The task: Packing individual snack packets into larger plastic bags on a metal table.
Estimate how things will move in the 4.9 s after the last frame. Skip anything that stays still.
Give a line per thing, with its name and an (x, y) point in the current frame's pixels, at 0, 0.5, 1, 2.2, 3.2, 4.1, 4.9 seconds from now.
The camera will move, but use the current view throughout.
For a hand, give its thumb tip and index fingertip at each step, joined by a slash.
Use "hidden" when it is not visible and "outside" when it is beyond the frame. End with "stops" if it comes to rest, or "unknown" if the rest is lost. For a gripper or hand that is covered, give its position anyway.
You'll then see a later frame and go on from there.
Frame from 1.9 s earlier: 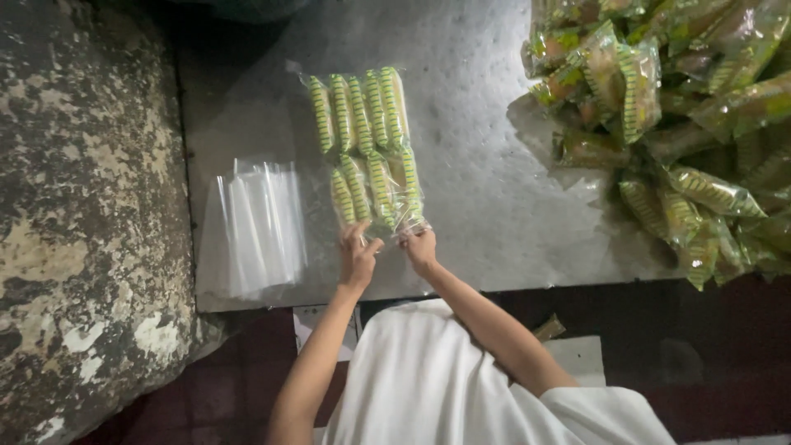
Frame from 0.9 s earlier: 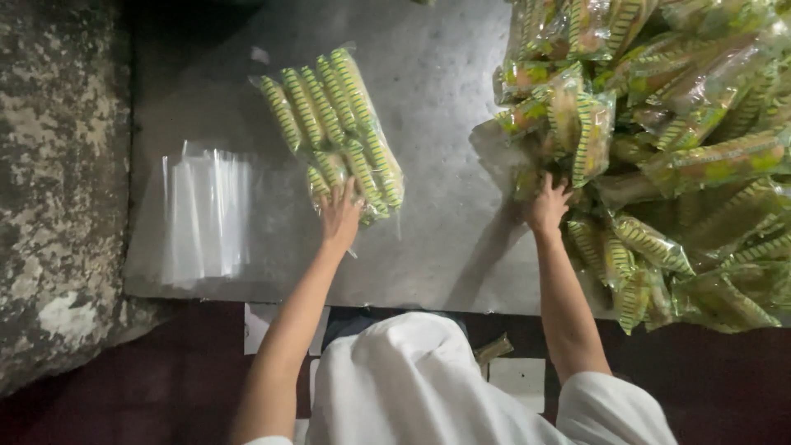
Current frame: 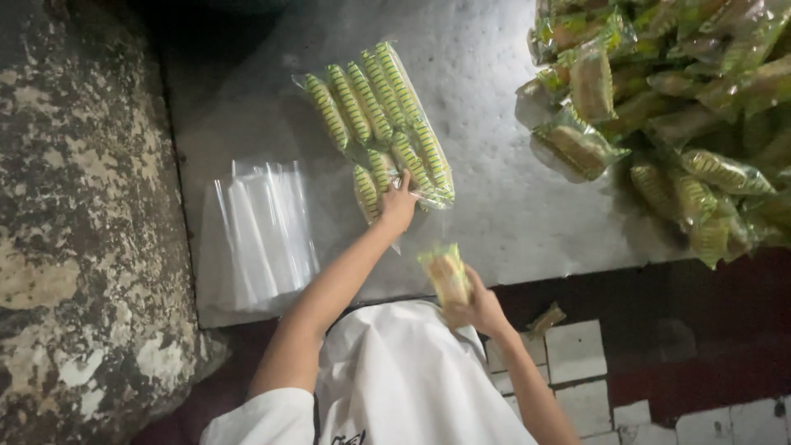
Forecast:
clear bag filled with snack packets: (381, 133) (383, 173) (383, 188) (380, 170) (365, 197) (365, 195) (379, 180)
green-striped snack packet: (447, 277) (422, 200) (426, 226) (410, 206) (405, 228) (399, 217) (415, 209)
left hand: (426, 193)/(412, 165) (435, 258)/(444, 235) (422, 237)/(421, 187) (410, 229)/(357, 228) (417, 232)/(406, 190) (360, 220)/(316, 234) (419, 238)/(416, 205)
right hand: (448, 307)/(459, 263) (431, 258)/(431, 245) (437, 249)/(449, 235) (404, 241)/(411, 238) (437, 226)/(434, 218) (420, 257)/(434, 219) (416, 256)/(422, 249)

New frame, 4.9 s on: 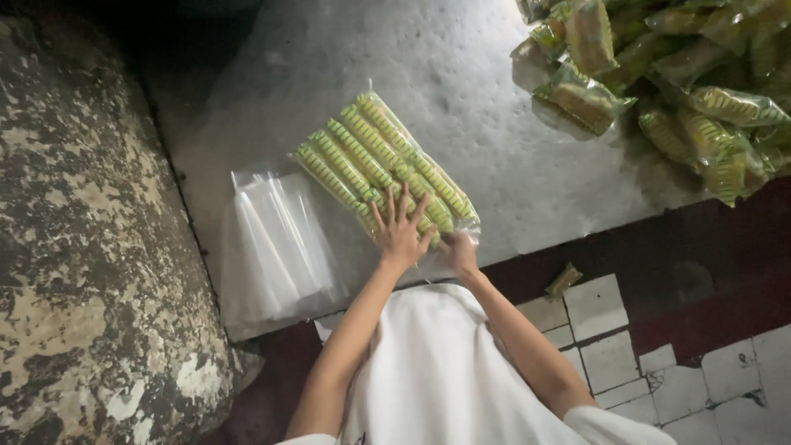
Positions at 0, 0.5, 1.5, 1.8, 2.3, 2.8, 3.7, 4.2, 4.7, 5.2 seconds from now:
clear bag filled with snack packets: (386, 177) (377, 180) (382, 178) (378, 178) (375, 185) (380, 193) (382, 185) (546, 153) hidden hidden
clear plastic bag: hidden hidden hidden hidden hidden hidden hidden hidden (297, 237) (310, 251)
left hand: (437, 230)/(428, 196) (392, 219)/(346, 220) (442, 196)/(439, 160) (439, 198)/(434, 163) (406, 219)/(355, 209) (467, 317)/(457, 273) (384, 243)/(376, 215) (457, 219)/(431, 207) (329, 253)/(303, 242) (300, 240)/(281, 230)
right hand: (433, 247)/(438, 240) (432, 250)/(439, 238) (449, 221)/(455, 206) (441, 217)/(448, 203) (428, 249)/(442, 225) (444, 261)/(436, 257) (422, 245)/(444, 223) (637, 182)/(643, 166) unknown

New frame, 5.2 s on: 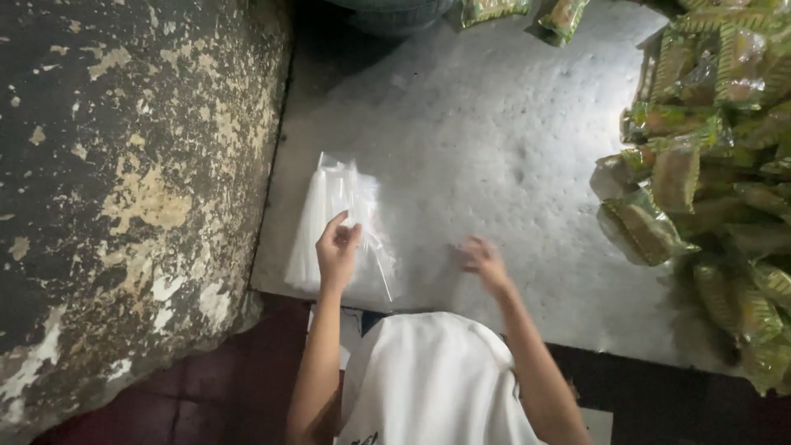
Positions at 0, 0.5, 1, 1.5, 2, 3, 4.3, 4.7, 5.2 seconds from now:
clear plastic bag: (361, 241) (399, 237) (404, 254) (413, 224) (418, 198) (505, 266) (471, 283) stops
green-striped snack packet: hidden hidden hidden hidden hidden hidden (515, 229) (498, 238) (523, 269)
left hand: (358, 228)/(346, 213) (347, 213)/(350, 201) (384, 240)/(377, 202) (398, 231)/(402, 178) (416, 244)/(400, 201) (492, 231)/(499, 225) (513, 233)/(473, 221) (485, 255)/(457, 242) (493, 287)/(471, 278)
right hand: (471, 245)/(471, 237) (436, 235)/(432, 230) (451, 248)/(425, 243) (429, 258)/(415, 202) (415, 262)/(409, 201) (679, 248)/(708, 226) (571, 240)/(578, 222) (606, 252)/(611, 230) (588, 260)/(569, 226)

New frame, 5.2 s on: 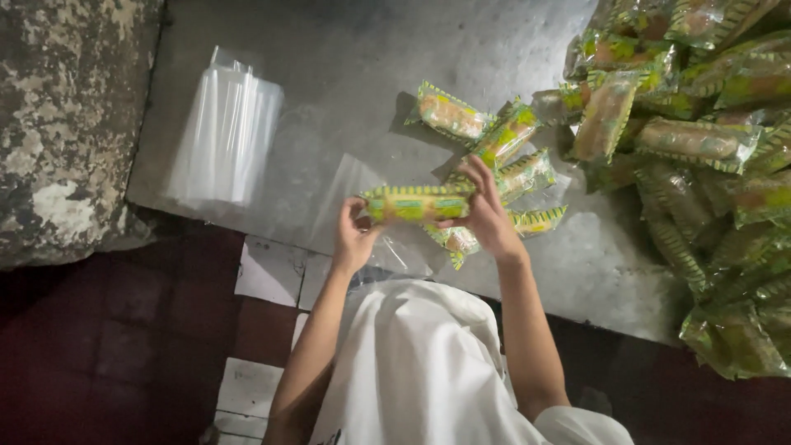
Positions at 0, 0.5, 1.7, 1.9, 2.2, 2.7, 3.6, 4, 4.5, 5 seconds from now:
clear plastic bag: (365, 222) (365, 222) (336, 250) (336, 212) (336, 212) (336, 212) (336, 212) (336, 212) (336, 212) (293, 178)
green-striped snack packet: (418, 204) (530, 201) (459, 282) (498, 279) (519, 275) (442, 283) (477, 246) (463, 228) (436, 216) (397, 198)
green-striped snack packet: (447, 207) (448, 208) (461, 249) (508, 246) (528, 239) (422, 224) (490, 228) (471, 202) (467, 196) (461, 187)
green-striped snack packet: (455, 241) (455, 241) (455, 241) (455, 241) (453, 244) (414, 252) (502, 205) (488, 180) (491, 170) (496, 156)
green-striped snack packet: (504, 136) (504, 136) (504, 136) (504, 136) (504, 136) (504, 136) (506, 128) (414, 127) (363, 184) (525, 226)
left hand: (390, 223)/(366, 211) (414, 240)/(443, 211) (374, 242)/(375, 236) (415, 229)/(398, 207) (422, 248)/(439, 225) (325, 236)/(391, 237) (504, 153)/(474, 152) (395, 151)/(384, 134) (314, 185)/(326, 112) (331, 139)/(335, 139)
right hand: (478, 197)/(472, 159) (619, 193)/(605, 171) (556, 261)/(505, 215) (600, 281)/(562, 220) (607, 312)/(602, 224) (502, 331)/(459, 253) (561, 252)/(526, 218) (541, 221)/(502, 192) (420, 201)/(421, 184) (520, 274)/(517, 218)

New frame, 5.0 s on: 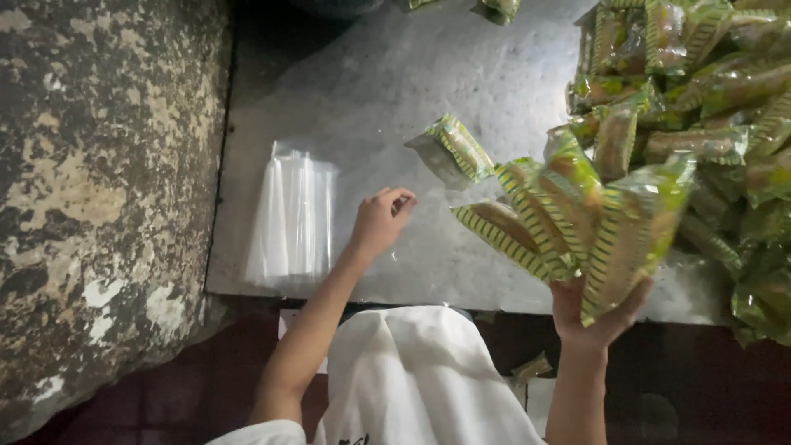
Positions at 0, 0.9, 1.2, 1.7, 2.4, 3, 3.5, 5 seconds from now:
clear plastic bag: (414, 235) (421, 200) (424, 215) (410, 216) (394, 194) (402, 196) (393, 193) (423, 152)
green-striped snack packet: (501, 235) (455, 224) (504, 223) (412, 238) (412, 214) (419, 223) hidden hidden
green-striped snack packet: (544, 216) (494, 216) (475, 235) (443, 266) (441, 243) (438, 253) (461, 236) (462, 218)
green-striped snack packet: (577, 185) (533, 197) (462, 167) (393, 252) (398, 241) (402, 232) hidden hidden
green-striped snack packet: (633, 235) (568, 233) (476, 224) (433, 290) (419, 255) (418, 276) (430, 236) (436, 225)
left hand: (414, 198)/(414, 198) (462, 229)/(463, 221) (415, 239)/(421, 235) (370, 241)/(381, 193) (391, 216)/(381, 194) (384, 225)/(388, 195) (393, 236)/(381, 206) (419, 192)/(428, 177)
right hand: (644, 273)/(611, 231) (565, 269)/(545, 240) (494, 254)/(485, 248) (451, 308)/(441, 297) (429, 283)/(430, 260) (436, 295)/(433, 268) (442, 257)/(437, 266) (427, 254)/(450, 232)

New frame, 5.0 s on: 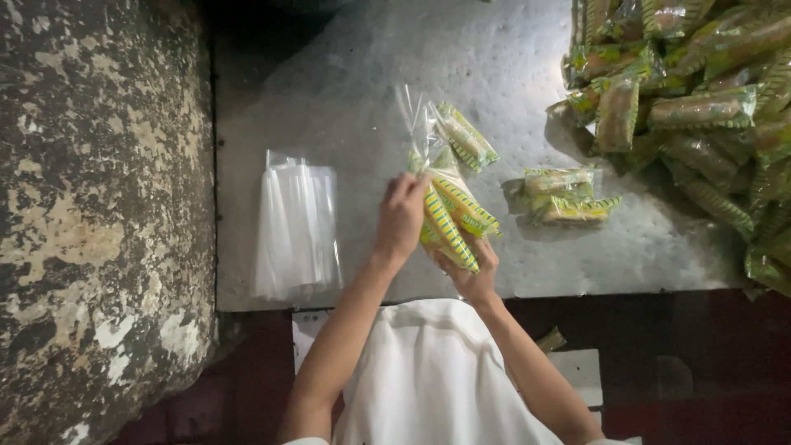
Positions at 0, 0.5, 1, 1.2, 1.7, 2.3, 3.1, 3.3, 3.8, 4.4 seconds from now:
clear plastic bag: (426, 155) (438, 183) (449, 166) (447, 161) (413, 216) (417, 220) (427, 227) (427, 224) (428, 222) (429, 216)
green-striped snack packet: hidden hidden (417, 207) (416, 201) (391, 239) (371, 235) (384, 241) (387, 237) (389, 237) (385, 215)
green-striped snack packet: (470, 213) (481, 211) (437, 183) (438, 175) (401, 220) (390, 211) (409, 217) (409, 217) (409, 217) (403, 203)
green-striped snack packet: hidden hidden (465, 169) (463, 160) (414, 200) (418, 199) (431, 206) (427, 207) (426, 196) (426, 196)
green-striped snack packet: (445, 225) (450, 198) (495, 179) (496, 172) (439, 193) (435, 197) (449, 204) (446, 200) (447, 191) (447, 191)
left hand: (423, 192)/(431, 176) (490, 246)/(508, 234) (416, 229)/(393, 204) (416, 229)/(413, 222) (498, 254)/(492, 206) (440, 238)/(432, 234) (395, 227)/(364, 236) (396, 224)/(366, 231) (400, 224)/(372, 232) (408, 228)/(388, 240)
right hand: (437, 253)/(459, 228) (452, 251)/(462, 232) (514, 206)/(487, 202) (518, 202)/(488, 194) (498, 191)/(449, 196) (462, 216)/(423, 235) (444, 238)/(448, 244) (442, 232)/(447, 236) (437, 261)/(440, 257) (413, 244)/(415, 249)

